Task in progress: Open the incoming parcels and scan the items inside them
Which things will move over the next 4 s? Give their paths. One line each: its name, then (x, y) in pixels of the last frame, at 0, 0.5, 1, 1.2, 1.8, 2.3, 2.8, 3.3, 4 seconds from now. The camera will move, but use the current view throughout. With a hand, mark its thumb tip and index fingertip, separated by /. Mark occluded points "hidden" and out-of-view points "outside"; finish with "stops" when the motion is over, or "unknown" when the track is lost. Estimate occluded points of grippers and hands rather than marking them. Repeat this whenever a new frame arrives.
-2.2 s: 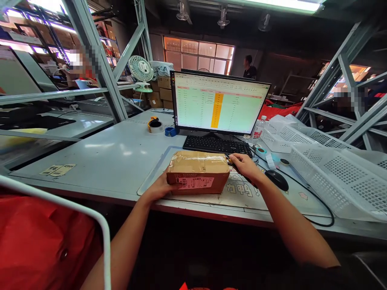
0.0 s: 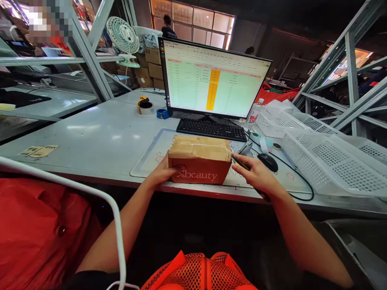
brown cardboard box with beauty logo: (200, 160) (201, 162) (203, 162) (204, 164) (201, 165) (188, 158) (188, 159) (188, 158) (185, 160)
yellow and black utility knife: (249, 172) (251, 163) (257, 172) (243, 141) (248, 142) (231, 169) (229, 170) (229, 170) hidden
left hand: (186, 167)/(181, 149) (186, 168)/(182, 151) (186, 169)/(183, 151) (185, 170)/(184, 150) (184, 170)/(183, 150) (189, 161)/(184, 141) (193, 156)/(188, 148) (192, 151)/(187, 146) (192, 137)/(180, 145)
right hand: (234, 165)/(230, 154) (232, 154)/(228, 147) (243, 167)/(241, 156) (221, 144)/(213, 135) (228, 149)/(217, 150) (226, 167)/(225, 161) (191, 141)/(189, 134) (190, 133)/(191, 133) (186, 127)/(191, 134)

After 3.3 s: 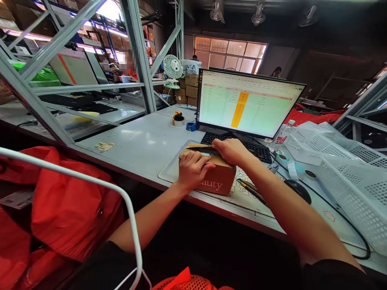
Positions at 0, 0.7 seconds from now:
left hand: (214, 163)/(210, 158) (216, 150)/(204, 156)

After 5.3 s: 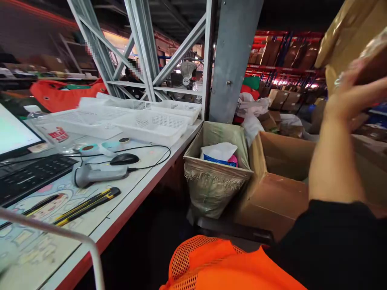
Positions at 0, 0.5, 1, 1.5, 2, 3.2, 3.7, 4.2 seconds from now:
gray handheld barcode scanner: (97, 175) (97, 175) (97, 175) (90, 180) (40, 194) hidden hidden (100, 177)

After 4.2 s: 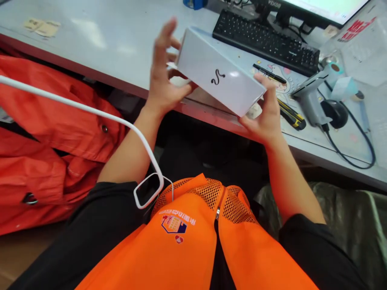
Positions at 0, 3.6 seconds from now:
right hand: (236, 109)/(252, 73) (230, 126)/(239, 106)

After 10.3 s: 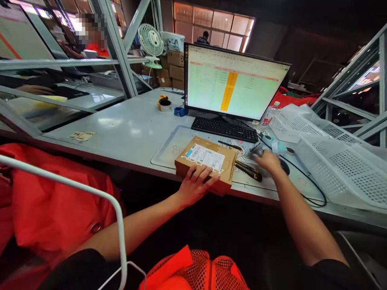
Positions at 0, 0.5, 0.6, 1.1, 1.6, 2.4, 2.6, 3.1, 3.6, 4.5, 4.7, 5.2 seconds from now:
yellow and black utility knife: (249, 170) (249, 170) (249, 170) (249, 170) (249, 170) (249, 170) (242, 167) (229, 143) (229, 155) (243, 150) (243, 148) (242, 162)
gray handheld barcode scanner: (258, 151) (230, 132) (226, 134) (255, 151) (263, 165) stops
brown cardboard box with white and blue label: (206, 164) (208, 166) (208, 167) (185, 142) (186, 148) (186, 148) (187, 147) (185, 149) (186, 151) (202, 151) (201, 151) (205, 155)
left hand: (211, 187)/(218, 179) (209, 187)/(218, 178) (209, 188)/(218, 178) (193, 158)/(197, 117) (202, 150)/(203, 129) (203, 150)/(202, 130) (204, 132)/(203, 120) (170, 154)/(172, 140) (173, 152)/(170, 138) (191, 154)/(188, 136) (193, 155)/(190, 140) (190, 158)/(192, 149)
right hand: (257, 158)/(261, 157) (233, 148)/(244, 148) (230, 149)/(240, 149) (255, 160)/(256, 157) (252, 139)/(252, 137) (225, 147)/(228, 143) (234, 167)/(233, 164) (218, 141)/(214, 136) (218, 153)/(213, 144) (231, 144)/(229, 138) (231, 146)/(228, 139) (233, 157)/(231, 148)

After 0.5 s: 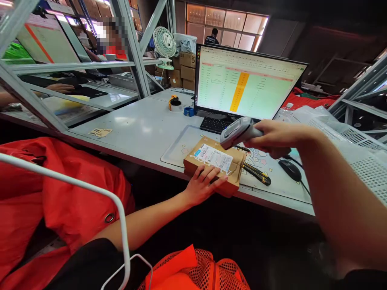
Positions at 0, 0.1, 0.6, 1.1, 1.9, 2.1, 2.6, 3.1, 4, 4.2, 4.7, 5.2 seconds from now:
yellow and black utility knife: (257, 173) (257, 173) (257, 173) (257, 173) (257, 173) (250, 168) (239, 143) (239, 155) (253, 151) (253, 149) (252, 163) (247, 168)
gray handheld barcode scanner: (241, 132) (236, 134) (265, 153) (273, 167) stops
brown cardboard box with white and blue label: (215, 165) (216, 166) (195, 140) (194, 146) (195, 146) (196, 146) (193, 147) (195, 149) (210, 150) (210, 149) (213, 153) (215, 154)
left hand: (216, 186)/(226, 177) (216, 186)/(226, 178) (202, 156)/(207, 116) (210, 149)/(212, 128) (212, 149)/(211, 129) (214, 130)/(213, 119) (180, 151)/(181, 138) (183, 149)/(180, 136) (200, 152)/(197, 134) (201, 153)/(199, 139) (198, 156)/(201, 148) (200, 156)/(201, 139)
right hand: (243, 148)/(254, 149) (240, 149)/(250, 149) (264, 161)/(265, 159) (262, 140)/(262, 137) (234, 146)/(236, 143) (241, 168)/(240, 164) (227, 140)/(223, 135) (227, 152)/(222, 143) (241, 144)/(238, 138) (240, 146)/(237, 139) (242, 157)/(240, 148) (248, 165)/(247, 155)

